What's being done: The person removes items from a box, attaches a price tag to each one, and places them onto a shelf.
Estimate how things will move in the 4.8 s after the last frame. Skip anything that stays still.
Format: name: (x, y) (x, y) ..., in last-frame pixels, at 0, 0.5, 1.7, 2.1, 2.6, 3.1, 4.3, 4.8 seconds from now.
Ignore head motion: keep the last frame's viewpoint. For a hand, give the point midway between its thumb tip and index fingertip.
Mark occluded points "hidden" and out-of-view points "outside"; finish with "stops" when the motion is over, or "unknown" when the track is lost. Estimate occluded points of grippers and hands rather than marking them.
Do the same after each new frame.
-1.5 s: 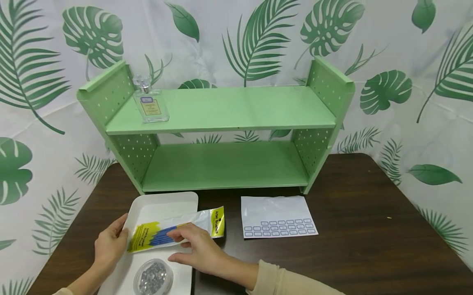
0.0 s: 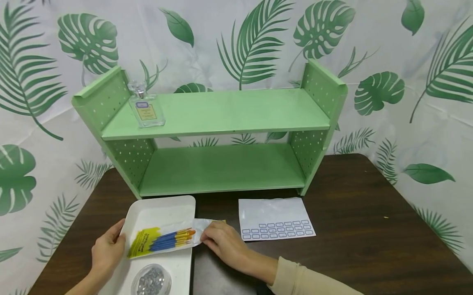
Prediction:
yellow and clear pack of paintbrushes: (178, 238) (195, 245) (273, 265) stops
small blue-bordered price sticker: (262, 225) (262, 225) (262, 225) (262, 225) (262, 225) (268, 235) stops
left hand: (125, 227) (125, 228) (124, 227) (125, 227) (125, 227) (126, 227) (217, 204) (239, 216)
right hand: (205, 241) (227, 257) (309, 278) (312, 217) (306, 208) stops

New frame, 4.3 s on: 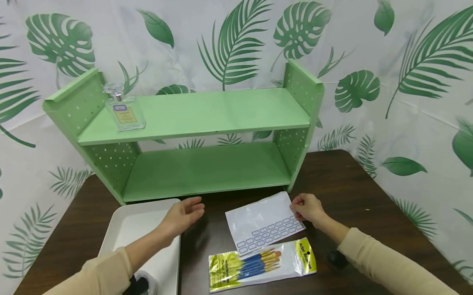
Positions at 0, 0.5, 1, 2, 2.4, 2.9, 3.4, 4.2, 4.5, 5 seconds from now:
white sheet of price labels: (265, 222) (264, 221) (264, 220) (257, 214) (254, 210) (255, 209) (254, 210) stops
small blue-bordered price sticker: (256, 233) (255, 231) (255, 229) (246, 223) (241, 217) (241, 217) (241, 218) stops
left hand: (203, 205) (226, 216) (233, 218) (228, 213) (224, 213) (239, 216) (239, 219) (241, 221) stops

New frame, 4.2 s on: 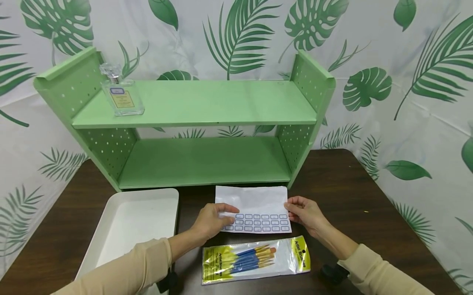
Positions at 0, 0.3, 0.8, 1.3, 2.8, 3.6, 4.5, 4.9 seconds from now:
small blue-bordered price sticker: (239, 216) (239, 217) (238, 218) (238, 218) (231, 213) (230, 212) (243, 222) (242, 238)
left hand: (238, 217) (238, 218) (238, 220) (237, 219) (231, 213) (230, 211) (242, 225) (242, 237)
right hand: (287, 203) (287, 203) (286, 203) (286, 203) (288, 202) (290, 203) (250, 225) (249, 239)

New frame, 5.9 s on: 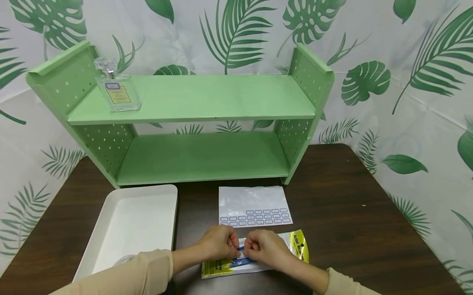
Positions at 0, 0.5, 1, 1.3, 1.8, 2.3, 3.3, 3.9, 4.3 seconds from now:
yellow and clear pack of paintbrushes: (255, 256) (255, 256) (255, 256) (255, 256) (255, 256) (255, 256) (255, 255) (256, 251) (255, 227)
small blue-bordered price sticker: (241, 255) (241, 256) (241, 256) (241, 256) (242, 256) (242, 256) (242, 254) (242, 249) (244, 225)
left hand: (239, 253) (239, 253) (238, 253) (230, 241) (174, 199) (82, 157) (97, 148) stops
right hand: (249, 253) (250, 253) (250, 253) (249, 251) (250, 250) (255, 247) (257, 249) (258, 247) (261, 222)

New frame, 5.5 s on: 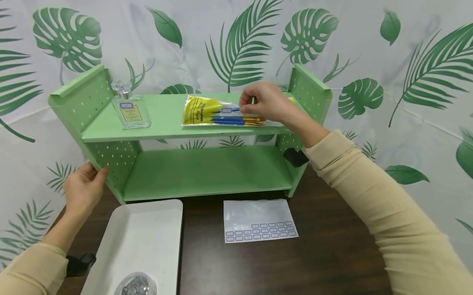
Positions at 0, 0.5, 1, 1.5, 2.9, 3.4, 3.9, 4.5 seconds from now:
left hand: (107, 164) (106, 163) (106, 164) (107, 180) (110, 227) stops
right hand: (244, 111) (241, 112) (239, 111) (241, 110) (194, 163) (149, 253) (140, 287) (135, 290)

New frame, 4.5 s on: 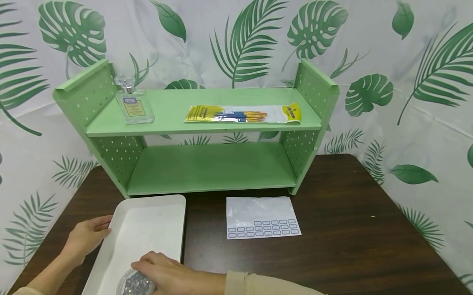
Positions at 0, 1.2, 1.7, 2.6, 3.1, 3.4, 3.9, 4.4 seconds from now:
round clear container of metal pins: (137, 285) (153, 257) (228, 234) (262, 251) stops
left hand: (113, 223) (115, 222) (115, 222) (115, 222) (115, 222) (115, 221) (115, 222) (113, 213)
right hand: (139, 284) (160, 257) (233, 235) (266, 250) (270, 239) (293, 207) stops

